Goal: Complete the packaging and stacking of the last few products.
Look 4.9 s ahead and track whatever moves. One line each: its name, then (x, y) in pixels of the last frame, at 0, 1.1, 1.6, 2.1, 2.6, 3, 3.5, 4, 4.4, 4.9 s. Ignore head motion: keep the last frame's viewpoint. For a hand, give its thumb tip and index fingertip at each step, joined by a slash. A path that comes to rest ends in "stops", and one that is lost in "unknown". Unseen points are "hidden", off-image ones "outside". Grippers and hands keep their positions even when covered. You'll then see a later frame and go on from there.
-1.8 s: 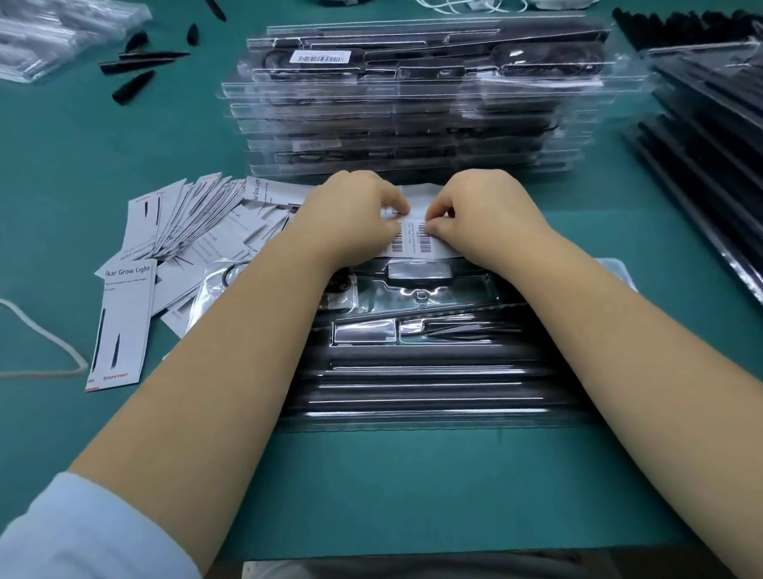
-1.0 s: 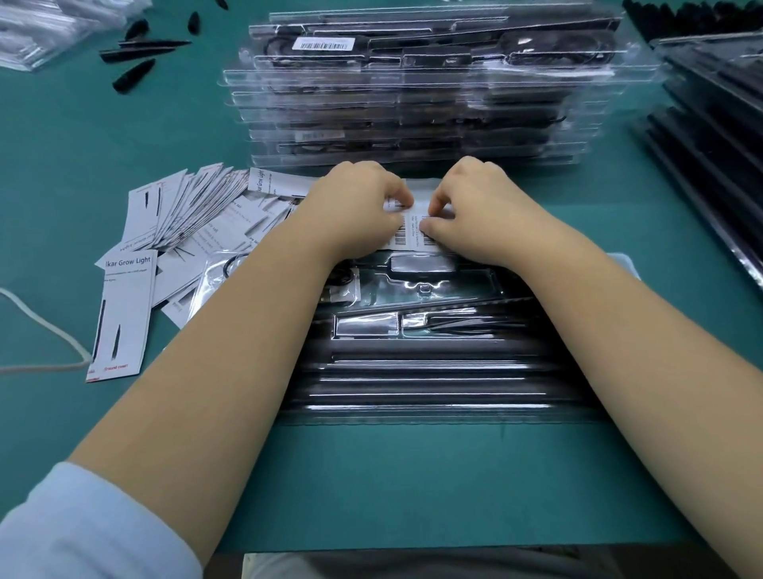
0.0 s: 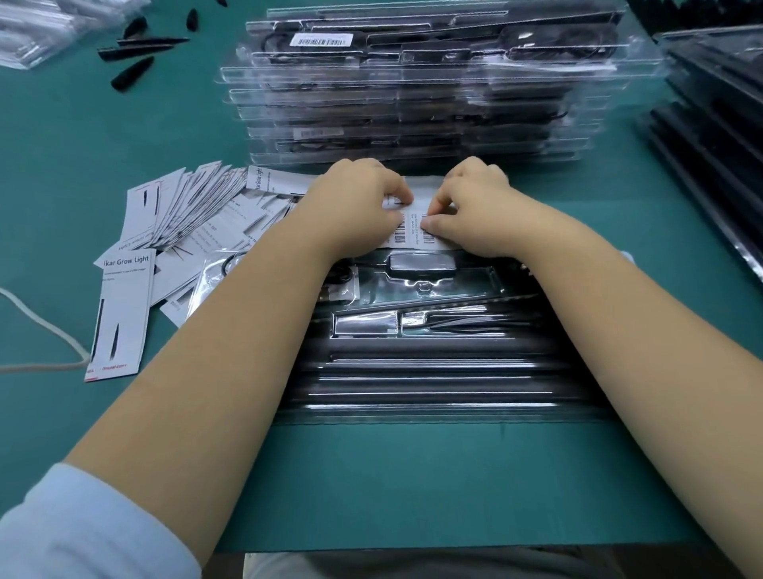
white barcode sticker: (426, 232) (429, 230) (425, 220) (437, 132) (446, 164) (485, 171) (542, 257) (548, 272) (557, 273) (543, 273)
left hand: (400, 204)/(415, 193) (398, 202)/(415, 190) (396, 203)/(416, 192) (445, 180)/(449, 170) (424, 160)/(420, 182) (433, 185)/(448, 190) (490, 250)/(511, 225) (517, 288)/(526, 285) (518, 288)/(527, 286) (516, 280)/(524, 248)
right hand: (415, 217)/(421, 217) (430, 198)/(429, 211) (436, 194)/(454, 211) (487, 131)/(455, 131) (481, 110)/(480, 100) (515, 159)/(526, 174) (550, 245)/(572, 263) (547, 254)/(571, 271) (567, 230)/(598, 222) (552, 255)/(548, 248)

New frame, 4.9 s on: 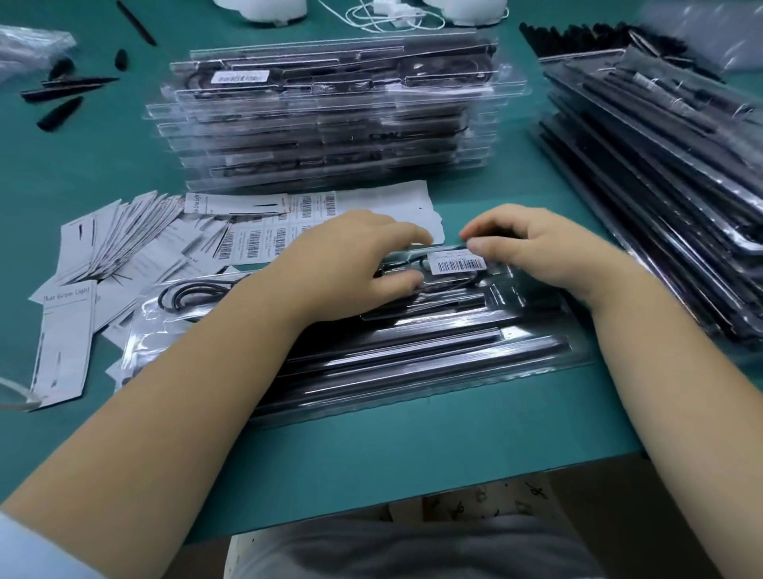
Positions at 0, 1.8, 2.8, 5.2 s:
white barcode sticker: (457, 263) outside (235, 46) (234, 53)
clear clamshell grow light package: (360, 333) (331, 69) (348, 52) (338, 44)
clear clamshell grow light package: (680, 113) (680, 113) hidden (512, 225)
left hand: (427, 269)/(436, 243) (201, 59)/(222, 58) (153, 64)/(146, 105) (327, 224)/(381, 203)
right hand: (462, 247)/(457, 241) (471, 171)/(465, 155) (507, 30)/(512, 39) unknown

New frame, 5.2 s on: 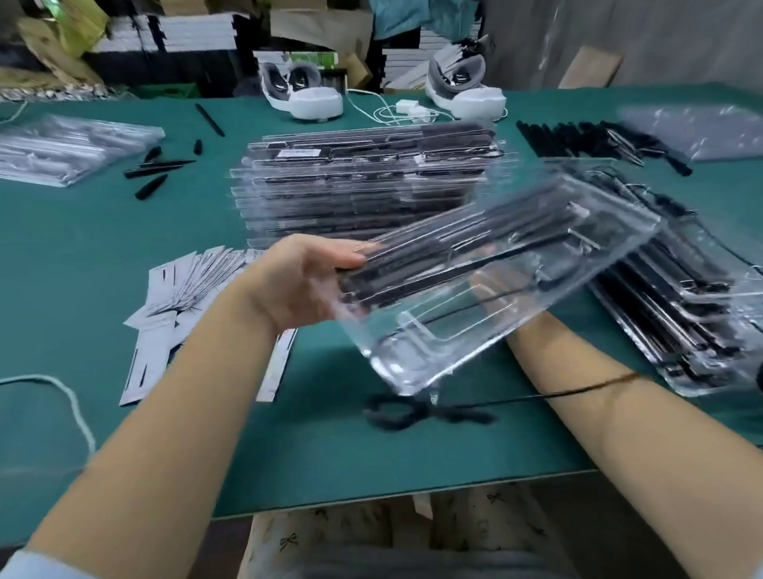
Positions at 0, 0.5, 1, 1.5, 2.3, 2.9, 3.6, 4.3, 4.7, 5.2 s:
clear clamshell grow light package: (489, 275) (485, 293) (408, 289) (430, 295) (431, 291) (432, 288) (437, 286) (446, 289) stops
black USB cable: (411, 411) (281, 391) (247, 365) (272, 343) (264, 348) (259, 384) (288, 391) (306, 240) (321, 244) (340, 261)
left hand: (361, 271)/(399, 258) (321, 284)/(325, 268) (237, 267)/(233, 250) (262, 260)/(266, 248) (282, 282)/(274, 304) (324, 339)/(317, 362) (370, 371)/(364, 351) (307, 237)/(289, 237) (330, 216)/(341, 237) (354, 211)/(353, 253)

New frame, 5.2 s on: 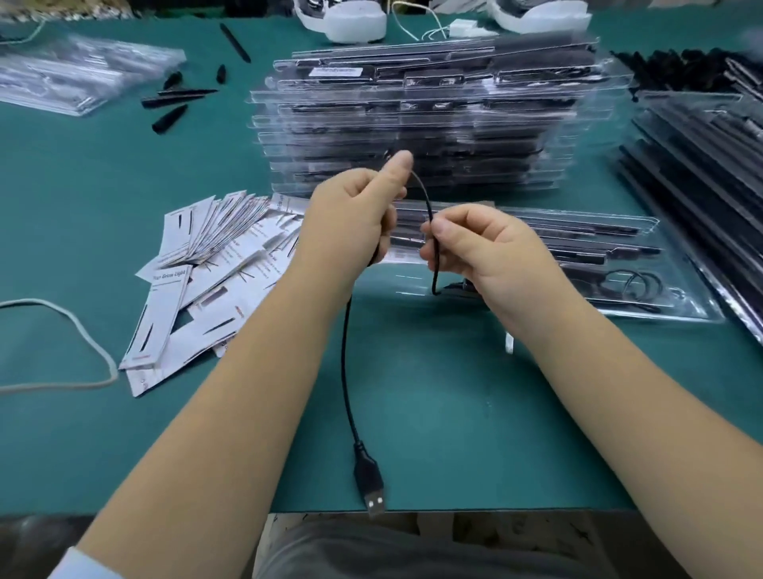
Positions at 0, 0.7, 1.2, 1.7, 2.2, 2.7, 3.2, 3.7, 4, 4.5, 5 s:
clear clamshell grow light package: (519, 263) (519, 263) (519, 263) (519, 263) (519, 263) (519, 263) (519, 263) (519, 263) (519, 263) (508, 257) (503, 258)
black USB cable: (384, 215) (443, 214) (461, 236) (500, 253) (495, 256) (480, 265) (488, 247) (468, 244) (480, 242) (468, 237) (372, 284)
left hand: (406, 148)/(399, 205) (445, 226)/(454, 215) (452, 277)/(416, 273) (440, 303)/(459, 273) (451, 261)/(424, 278) (468, 235)/(457, 232) (424, 218)/(439, 190) (457, 223)/(435, 178) (440, 291)/(429, 233) (382, 266)/(392, 243) (382, 246)/(392, 243)
right hand: (428, 223)/(422, 230) (437, 210)/(425, 192) (502, 175)/(473, 198) (494, 173)/(477, 199) (475, 181)/(464, 206) (446, 187)/(423, 245) (451, 191)/(466, 232) (423, 264)/(427, 240) (452, 202)/(445, 197) (464, 239)/(465, 216) (388, 299)/(386, 281)

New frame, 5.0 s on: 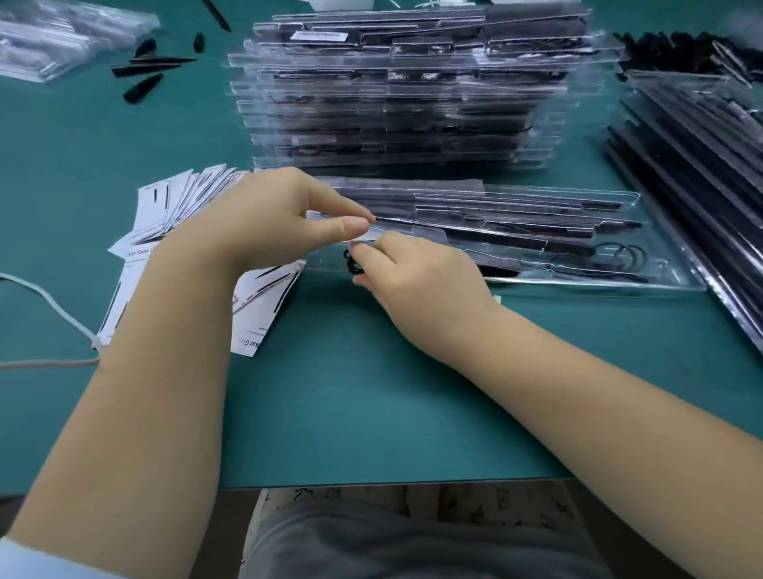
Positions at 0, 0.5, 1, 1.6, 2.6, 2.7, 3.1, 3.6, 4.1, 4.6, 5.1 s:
black USB cable: (358, 260) (372, 266) (360, 268) (371, 261) (386, 259) (389, 260) (395, 262) (400, 265) (396, 265) (394, 264) (380, 265)
left hand: (369, 221)/(379, 218) (354, 245)/(367, 239) (362, 273)/(389, 251) (350, 254)/(355, 250) (373, 244)/(380, 247) (377, 243)/(375, 249) (393, 291)/(396, 223) (407, 313)/(405, 230) (393, 328)/(399, 236) (408, 336)/(403, 237) (397, 337)/(391, 231)
right hand: (375, 277)/(372, 258) (363, 269)/(372, 244) (360, 253)/(363, 254) (391, 278)/(395, 281) (368, 354)/(391, 254) (372, 366)/(394, 260) (376, 386)/(386, 259) (387, 372)/(406, 282) (370, 343)/(391, 258) (424, 262)/(418, 229) (376, 301)/(368, 224)

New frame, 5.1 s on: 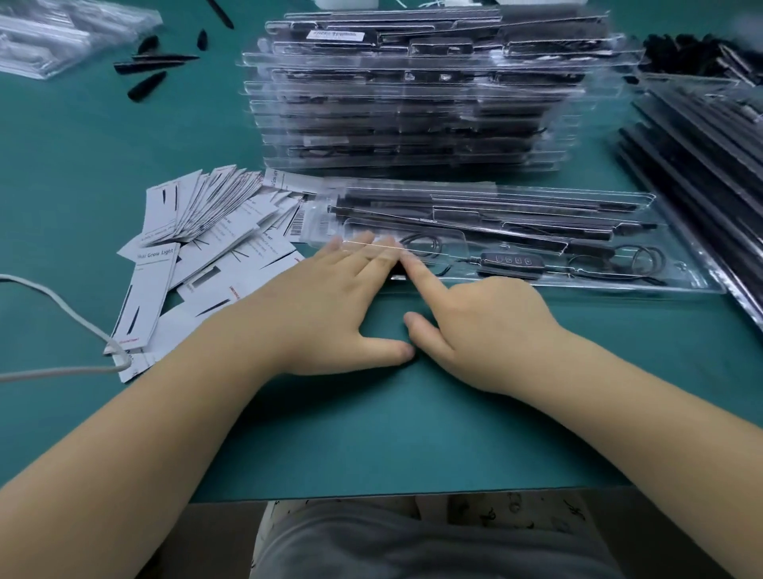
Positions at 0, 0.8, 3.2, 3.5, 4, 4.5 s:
black USB cable: (399, 270) (376, 263) (396, 253) (394, 254) (393, 260) (410, 251)
left hand: (419, 344)/(408, 235) (208, 212)/(213, 228) (383, 329)/(398, 322) (386, 298)/(383, 311) (393, 314)/(398, 309) (361, 281)/(385, 273)
right hand: (395, 307)/(387, 228) (403, 295)/(390, 240) (419, 288)/(397, 235) (415, 299)/(394, 235) (419, 289)/(395, 236) (412, 297)/(392, 237)

